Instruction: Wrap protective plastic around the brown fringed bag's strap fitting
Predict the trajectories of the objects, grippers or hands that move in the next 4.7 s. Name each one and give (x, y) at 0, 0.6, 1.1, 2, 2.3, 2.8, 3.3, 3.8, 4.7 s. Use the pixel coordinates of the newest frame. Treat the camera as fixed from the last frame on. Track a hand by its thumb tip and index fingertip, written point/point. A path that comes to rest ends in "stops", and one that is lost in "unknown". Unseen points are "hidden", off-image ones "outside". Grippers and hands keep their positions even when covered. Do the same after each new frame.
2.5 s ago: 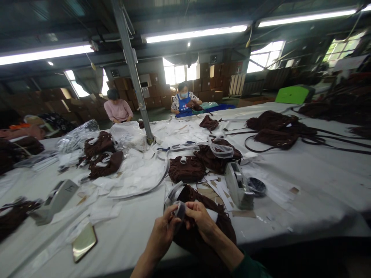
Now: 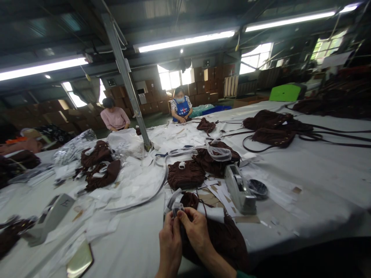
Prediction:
brown fringed bag: (210, 232) (211, 231) (208, 232) (205, 242) (204, 235) (202, 230) (205, 234) stops
clear plastic strap wrap: (175, 204) (173, 204) (174, 206) (173, 216) (170, 212) (171, 213) (173, 216) (174, 217) (178, 224)
small cardboard strip: hidden hidden hidden hidden hidden (187, 221) (178, 226) hidden hidden
left hand: (177, 215)/(179, 212) (173, 216)/(176, 213) (174, 218)/(177, 217) (172, 220)/(177, 224) (167, 214)/(174, 224) (166, 216)/(174, 224) (169, 218)/(172, 223) (171, 221)/(174, 227) (178, 224)/(176, 231)
right hand: (178, 209)/(178, 213) (176, 213)/(174, 216) (176, 217)/(174, 220) (242, 220)/(237, 217) (241, 220)/(243, 221) (189, 223)/(189, 228) (180, 223)/(183, 235) (180, 224)/(182, 234) (185, 222)/(185, 227)

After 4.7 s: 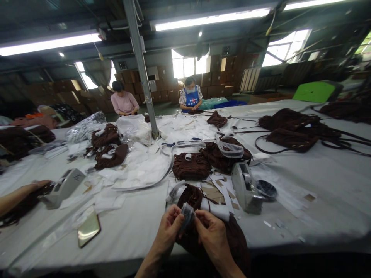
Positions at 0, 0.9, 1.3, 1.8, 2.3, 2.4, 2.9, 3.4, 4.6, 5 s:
brown fringed bag: (210, 228) (198, 233) (189, 233) (184, 239) (182, 238) (182, 239) (183, 237) (185, 250) (185, 254) (187, 249)
clear plastic strap wrap: (184, 212) (181, 215) (178, 216) (173, 222) (172, 221) (173, 222) (175, 223) (173, 224) (185, 240) (180, 241)
left hand: (184, 212)/(181, 218) (181, 216)/(176, 222) (174, 216)/(171, 221) (169, 223)/(167, 218) (167, 224)/(166, 219) (169, 226)/(169, 221) (171, 224)/(177, 224) (170, 221)/(177, 228) (178, 236)/(178, 248) (185, 243)/(186, 241)
right hand: (192, 211)/(190, 216) (188, 224)/(183, 225) (183, 222)/(183, 221) (176, 234)/(178, 232) (175, 231)/(175, 228) (176, 230)/(175, 227) (182, 227)/(180, 228) (178, 235)/(177, 236) (180, 239)/(184, 218) (183, 234)/(182, 226)

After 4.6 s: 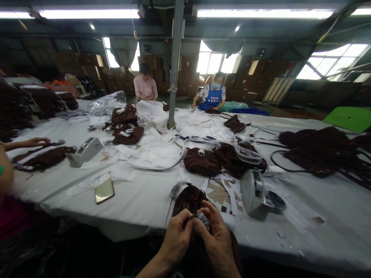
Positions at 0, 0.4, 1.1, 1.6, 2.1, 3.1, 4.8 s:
brown fringed bag: (200, 232) (204, 228) (207, 228) (212, 228) (215, 231) (216, 230) (219, 231)
clear plastic strap wrap: (201, 221) (197, 220) (198, 212) (200, 210) (199, 214) stops
left hand: (196, 215)/(193, 226) (203, 223)/(202, 222) (199, 213)/(197, 212) (198, 213)/(200, 212) (195, 226)/(204, 216) (200, 218)/(192, 208) (200, 211)/(190, 209)
right hand: (197, 218)/(200, 203) (201, 215)/(199, 209) (204, 209)/(198, 202) (204, 210)/(200, 199) (203, 213)/(198, 202) (203, 211)/(197, 207) (273, 229)/(269, 238)

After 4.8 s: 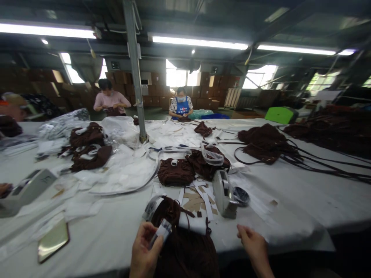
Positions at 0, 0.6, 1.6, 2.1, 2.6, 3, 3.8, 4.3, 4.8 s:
brown fringed bag: (184, 243) (174, 238) (172, 238) (173, 238) (177, 236) (176, 236) (175, 233) (180, 229) (176, 226)
clear plastic strap wrap: (162, 231) (167, 229) (166, 230) (166, 227) (164, 224) (162, 226) (160, 225) (158, 213) (153, 201)
left hand: (164, 228)/(155, 228) (169, 235)/(165, 234) (164, 240)/(163, 245) (165, 229)/(162, 220) (161, 214)/(162, 223) (159, 215)/(160, 226) (157, 213)/(158, 224) (154, 203)/(155, 213) (151, 194)/(150, 204)
right hand: (236, 220)/(235, 229) (168, 229)/(169, 241) (167, 236)/(168, 243) (165, 233)/(167, 227) (165, 228)/(168, 219) (163, 227)/(165, 219) (192, 201)/(191, 200) (204, 213)/(200, 202) (204, 211)/(200, 201)

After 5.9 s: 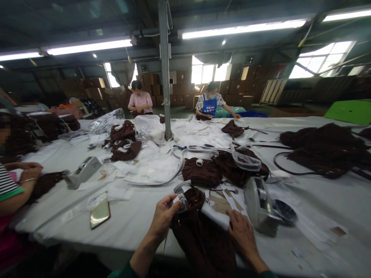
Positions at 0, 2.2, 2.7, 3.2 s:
brown fringed bag: (202, 236) (160, 229) (156, 254) (159, 262)
clear plastic strap wrap: (180, 201) (145, 203) (132, 212) (125, 225)
left hand: (182, 201)/(182, 196) (140, 197)/(145, 193) (123, 210)/(131, 207) (115, 222)/(125, 217)

